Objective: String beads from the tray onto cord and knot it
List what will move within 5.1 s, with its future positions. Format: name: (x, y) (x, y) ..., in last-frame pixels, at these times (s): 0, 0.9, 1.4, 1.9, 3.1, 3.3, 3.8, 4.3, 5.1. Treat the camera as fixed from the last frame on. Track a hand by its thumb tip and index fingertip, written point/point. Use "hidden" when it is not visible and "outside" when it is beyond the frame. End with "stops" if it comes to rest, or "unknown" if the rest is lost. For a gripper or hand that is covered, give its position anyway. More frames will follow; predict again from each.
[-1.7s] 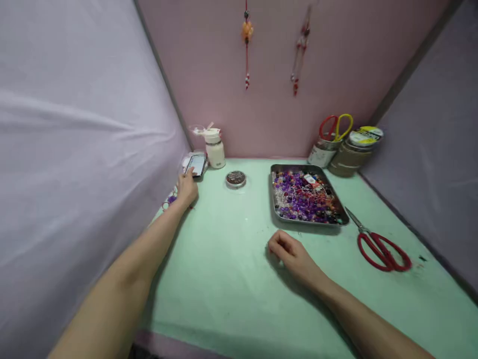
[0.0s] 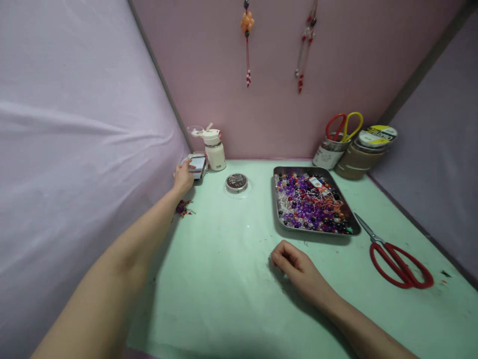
left hand: (190, 174)/(193, 159) (197, 165)/(200, 152) (192, 168)/(199, 156) (195, 172)/(198, 159) (271, 237)/(271, 243) (267, 232)/(266, 237) (265, 230)/(262, 234) (280, 251)/(282, 247) (279, 250)/(277, 256)
right hand: (274, 252)/(279, 264) (273, 251)/(279, 265) (274, 253)/(278, 265) (276, 249)/(280, 262) (287, 246)/(290, 255) (286, 243)/(289, 252) (294, 240)/(299, 247) (290, 244)/(294, 251) (298, 233)/(295, 237)

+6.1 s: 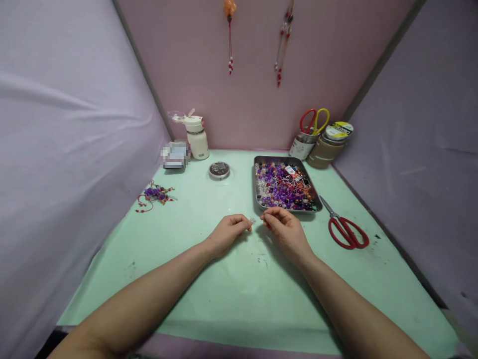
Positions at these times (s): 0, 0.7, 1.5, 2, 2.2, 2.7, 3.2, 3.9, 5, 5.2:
right hand: (265, 214)/(265, 214) (259, 224)/(261, 228) (258, 224)/(259, 230) (258, 224)/(259, 229) (258, 224)/(259, 229) (259, 224)/(260, 229) (258, 224)/(260, 230) (255, 225)/(254, 220) (269, 208)/(265, 211) (273, 208)/(274, 205)

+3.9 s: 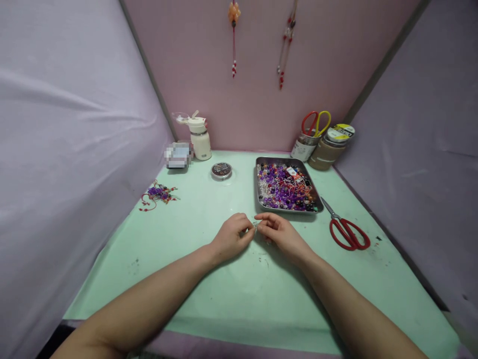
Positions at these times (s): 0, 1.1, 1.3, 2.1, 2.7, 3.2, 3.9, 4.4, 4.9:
left hand: (253, 229)/(251, 237) (252, 227)/(251, 235) (251, 226)/(249, 233) (253, 224)/(253, 228) (245, 211)/(245, 214) (247, 211)/(245, 209) (250, 220)/(250, 222) stops
right hand: (257, 225)/(255, 219) (271, 208)/(267, 211) (275, 208)/(276, 205) (261, 217)/(258, 220) (261, 215)/(259, 217) (260, 216)/(258, 217) stops

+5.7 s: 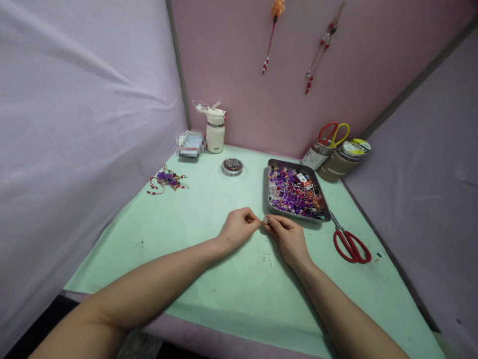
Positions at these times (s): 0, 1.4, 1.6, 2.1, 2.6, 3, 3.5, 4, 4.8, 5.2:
small clear bead cluster on transparent cord: (265, 220) (262, 220) (262, 222) (263, 221) (267, 223) (269, 230) (263, 223) (265, 221) stops
left hand: (256, 221)/(257, 224) (265, 220)/(262, 219) (266, 222)/(263, 218) (267, 222)/(269, 217) (265, 226)/(267, 222) (267, 232)/(270, 230) (264, 218)/(263, 223) (263, 217)/(263, 221) (269, 220)/(265, 222) (269, 221)/(262, 221)
right hand: (268, 217)/(267, 216) (267, 221)/(269, 216) (266, 221)/(267, 220) (267, 222)/(269, 222) (277, 215)/(276, 219) (285, 212)/(283, 216) (287, 213)/(286, 207) (273, 217)/(270, 216) (279, 216)/(278, 218) (281, 217)/(279, 218)

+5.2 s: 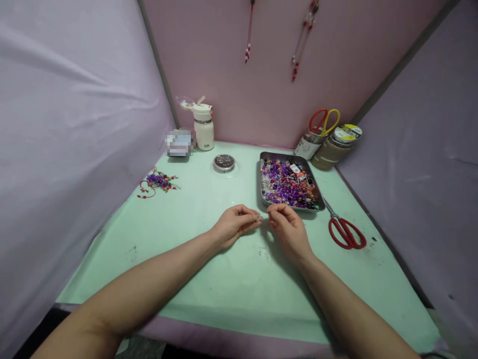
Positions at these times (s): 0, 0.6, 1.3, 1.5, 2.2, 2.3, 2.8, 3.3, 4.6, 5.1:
right hand: (272, 211)/(271, 212) (265, 223)/(264, 227) (266, 225)/(266, 229) (266, 225)/(266, 229) (263, 223)/(263, 227) (262, 221)/(263, 225) (261, 217)/(264, 221) (261, 220)/(258, 216) (264, 214)/(264, 218) (260, 217)/(263, 221)

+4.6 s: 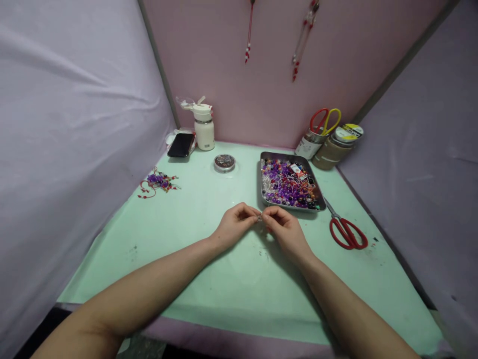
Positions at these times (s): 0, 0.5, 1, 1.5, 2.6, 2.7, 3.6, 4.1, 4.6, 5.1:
left hand: (260, 219)/(255, 219) (256, 215)/(253, 215) (251, 204)/(249, 204) (250, 212)/(253, 214) (248, 214)/(252, 216) (248, 213)/(252, 216) (251, 215)/(254, 218) (255, 215)/(255, 217) stops

